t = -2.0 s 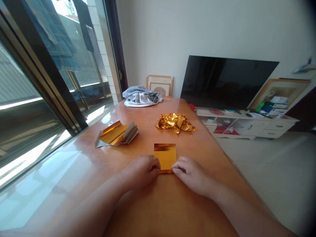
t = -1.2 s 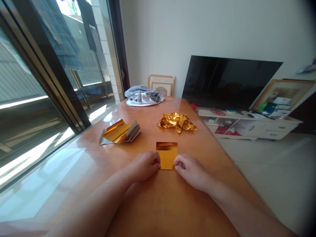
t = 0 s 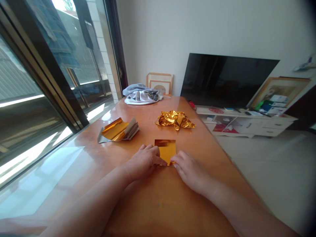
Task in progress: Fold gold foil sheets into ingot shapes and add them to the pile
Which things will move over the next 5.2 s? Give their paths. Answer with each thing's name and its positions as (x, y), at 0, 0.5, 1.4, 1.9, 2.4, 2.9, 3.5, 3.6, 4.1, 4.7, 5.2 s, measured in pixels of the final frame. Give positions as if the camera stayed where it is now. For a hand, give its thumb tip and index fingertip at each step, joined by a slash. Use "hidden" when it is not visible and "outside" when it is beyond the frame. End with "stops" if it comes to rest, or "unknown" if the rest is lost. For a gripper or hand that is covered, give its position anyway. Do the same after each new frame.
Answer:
left hand: (159, 163)/(168, 166) (162, 166)/(167, 168) (163, 169)/(164, 170) (147, 164)/(150, 170) (161, 168)/(167, 170) (161, 172)/(162, 172) (161, 173)/(161, 171) (160, 173)/(160, 172) (153, 168)/(150, 170) (149, 165)/(148, 171) (151, 155)/(153, 158)
right hand: (177, 164)/(174, 165) (181, 172)/(173, 166) (185, 175)/(176, 165) (186, 176)/(176, 164) (187, 176)/(176, 164) (187, 176)/(175, 165) (178, 175)/(170, 165) (181, 177)/(171, 165) (184, 179)/(175, 166) (175, 162)/(174, 163) (174, 164)/(174, 166)

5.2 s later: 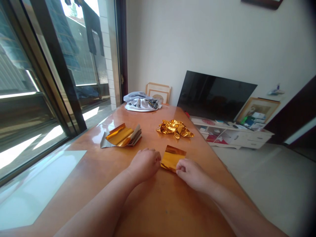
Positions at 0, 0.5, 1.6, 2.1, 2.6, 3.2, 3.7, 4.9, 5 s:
gold foil sheet with white back: (173, 159) (171, 150) (179, 162) (169, 158) (170, 161) stops
left hand: (158, 161)/(159, 164) (171, 155)/(164, 153) (168, 173)/(171, 172) (169, 172)/(169, 172) (169, 175)/(169, 177) (164, 171)/(163, 176) (165, 167)/(158, 172) (163, 169)/(157, 170) (163, 168)/(159, 169)
right hand: (179, 171)/(179, 173) (175, 161)/(175, 163) (188, 145)/(179, 149) (182, 173)/(178, 167) (181, 176)/(181, 180) (183, 174)/(183, 178) (181, 169)/(184, 175) stops

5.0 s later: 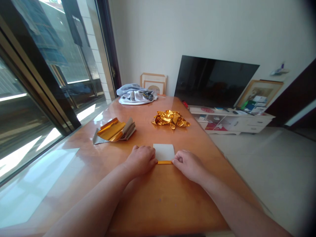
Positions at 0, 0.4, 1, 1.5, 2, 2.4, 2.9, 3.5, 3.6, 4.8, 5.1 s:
left hand: (156, 160)/(153, 160) (161, 164)/(162, 168) (162, 170)/(162, 170) (163, 172)/(163, 170) (164, 174)/(164, 169) (165, 173)/(163, 170) (167, 174)/(169, 167) (166, 176)/(164, 170) (166, 177)/(164, 170) (158, 170)/(153, 174) (155, 165)/(151, 168)
right hand: (175, 160)/(178, 164) (176, 160)/(179, 164) (176, 160)/(178, 163) (175, 164)/(171, 159) (167, 178)/(171, 160) stops

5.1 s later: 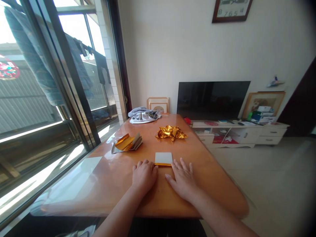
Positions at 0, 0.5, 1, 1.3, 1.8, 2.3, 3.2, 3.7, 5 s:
gold foil sheet with white back: (163, 159) (165, 159) (171, 162) (171, 158) (172, 163) (172, 164) (168, 168) (167, 162) (166, 163)
left hand: (156, 166)/(154, 169) (160, 166)/(163, 163) (159, 160)/(164, 160) (159, 154)/(163, 147) (167, 155)/(164, 154) (166, 165)/(167, 169) (162, 165)/(165, 167) (168, 168)/(163, 172) (163, 161)/(162, 163)
right hand: (167, 175)/(172, 163) (173, 172)/(171, 162) (179, 170)/(178, 153) (184, 164)/(181, 163) (182, 169)/(181, 166) (182, 174)/(178, 170) (174, 178)/(175, 178) (171, 170)/(173, 170) (173, 163)/(170, 161)

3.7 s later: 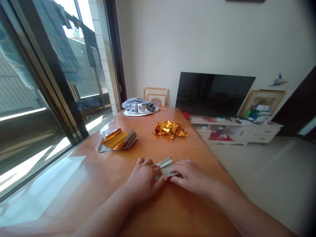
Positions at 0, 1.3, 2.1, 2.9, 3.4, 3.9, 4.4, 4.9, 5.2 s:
left hand: (168, 178)/(161, 180) (161, 167)/(160, 168) (159, 170)/(160, 172) (159, 170)/(159, 174) (162, 176)/(161, 182) (162, 180)/(163, 181) (166, 192)/(163, 177) (166, 191)/(162, 179) (166, 189)/(163, 179)
right hand: (171, 179)/(173, 178) (172, 168)/(169, 165) (172, 164)/(168, 157) (170, 172)/(169, 172) (170, 175)/(168, 174) (171, 175)/(168, 173) stops

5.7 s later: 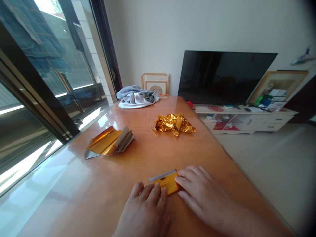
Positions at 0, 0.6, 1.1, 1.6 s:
right hand: (183, 191)/(176, 186) (184, 191)/(177, 183) (178, 188)/(174, 169) (178, 187)/(175, 170)

